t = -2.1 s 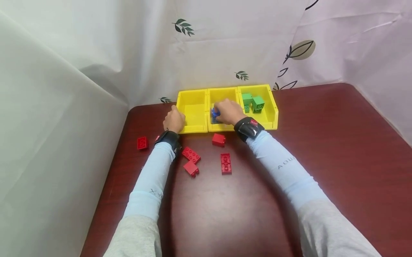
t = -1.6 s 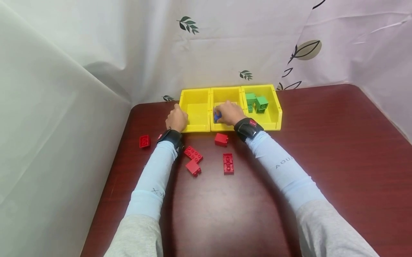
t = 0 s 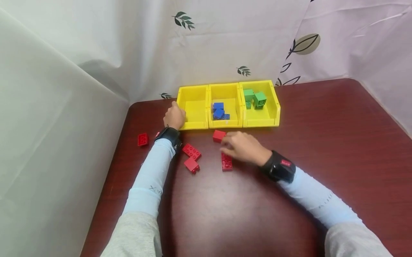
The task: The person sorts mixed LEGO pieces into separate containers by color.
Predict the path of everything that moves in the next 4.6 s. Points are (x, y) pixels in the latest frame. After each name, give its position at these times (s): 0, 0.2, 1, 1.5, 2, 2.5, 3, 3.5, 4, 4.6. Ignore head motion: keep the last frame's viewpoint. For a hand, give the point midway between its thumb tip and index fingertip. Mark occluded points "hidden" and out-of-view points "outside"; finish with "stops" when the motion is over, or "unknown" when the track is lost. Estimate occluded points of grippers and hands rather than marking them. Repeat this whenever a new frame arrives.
long red brick: (227, 162) (226, 159) (227, 161) (225, 158) (194, 115) hidden hidden hidden (195, 116) (195, 116)
right hand: (222, 150) (225, 166) (226, 169) (222, 162) (193, 121) (192, 113) (197, 116) (197, 115) (193, 112) (216, 137)

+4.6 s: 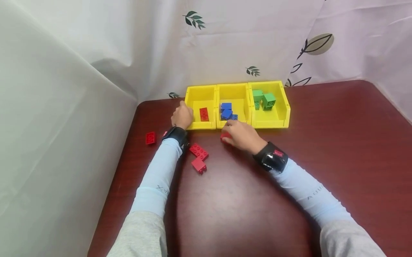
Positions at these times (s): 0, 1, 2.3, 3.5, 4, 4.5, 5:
red square brick: (225, 135) (225, 137) (223, 136) (200, 109) stops
right hand: (223, 138) (227, 140) (225, 140) (201, 109) (202, 110) (203, 111) (198, 123)

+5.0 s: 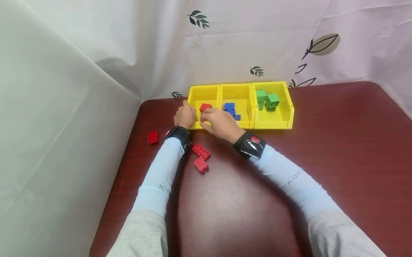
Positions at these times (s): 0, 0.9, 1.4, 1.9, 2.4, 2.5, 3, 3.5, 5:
long red brick: (201, 151) (198, 152) (199, 152) (200, 151) (204, 110) (203, 107) (201, 105) stops
right hand: (201, 123) (203, 159) (203, 158) (205, 156) (209, 117) (209, 111) (207, 106) (213, 109) (195, 172)

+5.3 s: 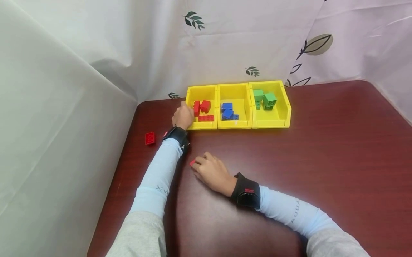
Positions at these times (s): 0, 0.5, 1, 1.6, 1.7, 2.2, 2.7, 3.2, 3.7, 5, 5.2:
red square brick: (193, 163) (193, 163) (201, 125) (202, 110) stops
left hand: (190, 107) (190, 107) (190, 108) (189, 108) (189, 108) (190, 108) (190, 108) (190, 108) (190, 107) (182, 124) (184, 125)
right hand: (193, 171) (194, 169) (202, 130) (202, 113) (202, 113) (204, 115) (206, 114) (262, 98) (290, 107) stops

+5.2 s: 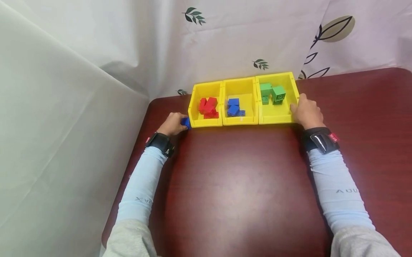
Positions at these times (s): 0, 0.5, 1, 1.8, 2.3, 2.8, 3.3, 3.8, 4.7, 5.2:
blue brick: (186, 123) (183, 102) (230, 90) (234, 99) stops
short flat red brick: (158, 136) (158, 136) (158, 136) (158, 136) (158, 136) (158, 136) hidden hidden (168, 111) (207, 89)
left hand: (189, 123) (186, 102) (234, 90) (237, 100) (237, 100) (237, 97) (187, 104) (161, 130) (170, 111) (211, 87)

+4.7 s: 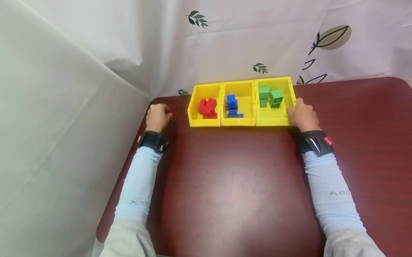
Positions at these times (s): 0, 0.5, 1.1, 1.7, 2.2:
short flat red brick: (168, 111) (208, 90) (210, 97) stops
left hand: (170, 111) (211, 89) (212, 96) stops

